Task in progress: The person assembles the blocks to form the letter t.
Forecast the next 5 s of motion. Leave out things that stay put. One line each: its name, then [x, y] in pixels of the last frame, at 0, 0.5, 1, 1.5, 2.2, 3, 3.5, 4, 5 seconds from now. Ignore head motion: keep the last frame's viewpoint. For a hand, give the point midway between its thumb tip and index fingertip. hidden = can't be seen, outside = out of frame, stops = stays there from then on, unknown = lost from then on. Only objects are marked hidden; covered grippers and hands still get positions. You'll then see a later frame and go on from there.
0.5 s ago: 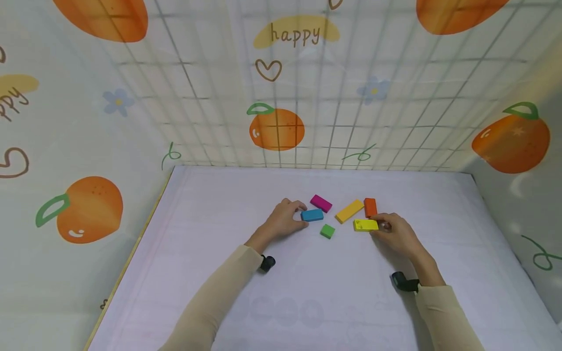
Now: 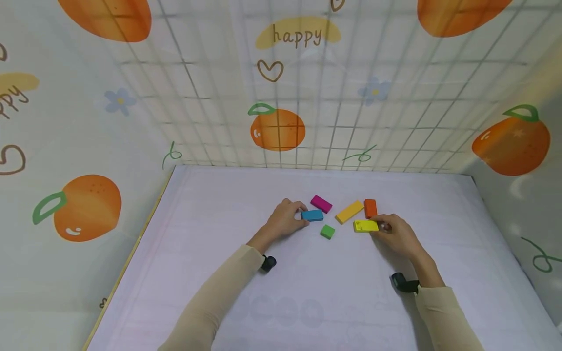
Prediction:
blue block: [313, 215] [313, 216] [303, 217] [293, 222] [275, 226] [270, 229] stops
bright yellow block: [365, 226] [366, 225] [367, 227] [363, 227] [358, 224] [350, 224] [343, 226] [332, 228] [311, 230]
left hand: [306, 217] [306, 217] [297, 220] [286, 223] [268, 226] [263, 230] stops
right hand: [369, 226] [370, 226] [370, 227] [369, 227] [363, 225] [354, 225] [346, 226] [336, 229] [314, 231]

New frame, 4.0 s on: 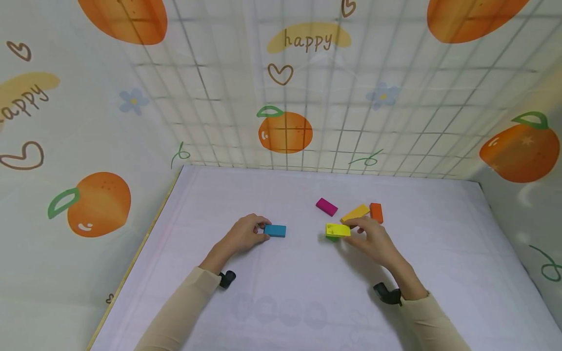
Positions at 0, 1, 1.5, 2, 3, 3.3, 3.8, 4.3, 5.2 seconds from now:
bright yellow block: [338, 230] [317, 232] [305, 229] [298, 231] stops
right hand: [342, 231] [319, 233] [308, 231] [302, 232] [299, 233] [299, 233] [299, 233] [302, 232] [330, 226]

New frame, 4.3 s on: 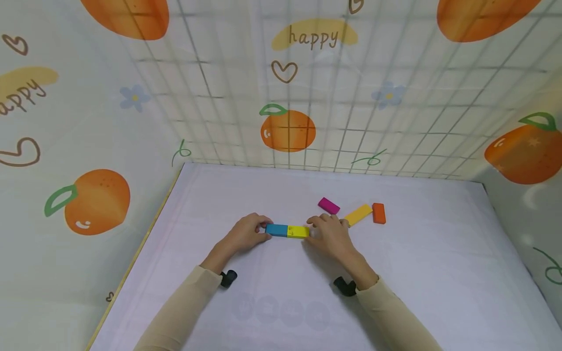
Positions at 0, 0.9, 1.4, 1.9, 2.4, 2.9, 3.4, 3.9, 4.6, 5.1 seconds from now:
red-orange block: [378, 213] [378, 213] [378, 213] [378, 213] [378, 213] [380, 213] [379, 213] [379, 213] [377, 214] [366, 214]
right hand: [304, 232] [332, 227] [351, 222] [369, 217] [376, 210] [377, 212] [377, 213] [377, 213] [374, 214] [364, 214]

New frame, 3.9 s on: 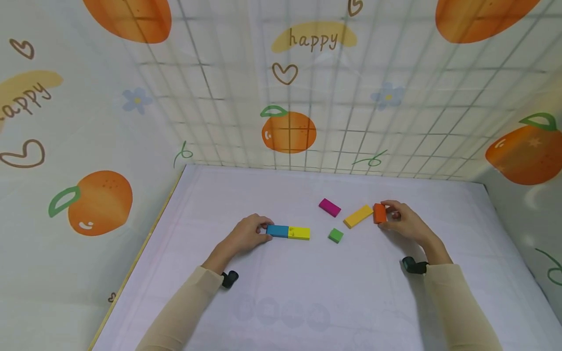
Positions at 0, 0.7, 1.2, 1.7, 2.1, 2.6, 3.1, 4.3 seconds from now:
red-orange block: [379, 214] [377, 214] [367, 214] [352, 214] [341, 213] [326, 212] [313, 212] [290, 215]
right hand: [378, 213] [375, 214] [365, 215] [351, 215] [339, 214] [324, 214] [311, 214] [289, 215]

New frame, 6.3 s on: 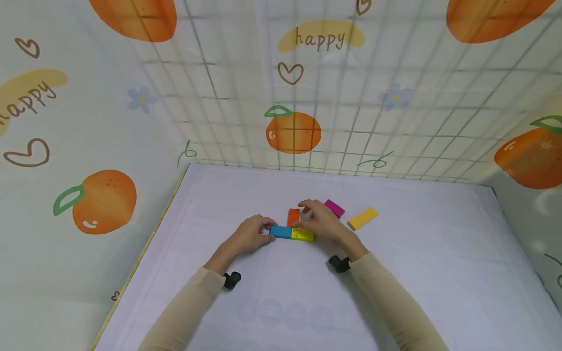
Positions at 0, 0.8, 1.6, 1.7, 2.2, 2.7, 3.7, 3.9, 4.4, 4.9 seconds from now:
long amber block: [363, 218] [363, 218] [363, 218] [363, 218] [363, 218] [366, 216] [364, 217] [363, 216] [354, 220] [346, 224]
right hand: [294, 215] [315, 211] [336, 204] [339, 204] [357, 204] [365, 214] [362, 220] [360, 218] [350, 221] [339, 226]

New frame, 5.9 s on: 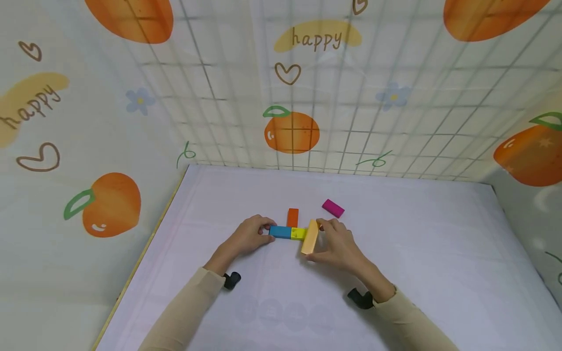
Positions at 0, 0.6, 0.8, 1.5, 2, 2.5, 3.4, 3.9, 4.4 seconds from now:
long amber block: [310, 238] [296, 246] [291, 249] [288, 256] stops
right hand: [308, 239] [295, 246] [291, 249] [286, 257] [286, 257] [287, 255] [305, 246] [321, 240] [332, 236]

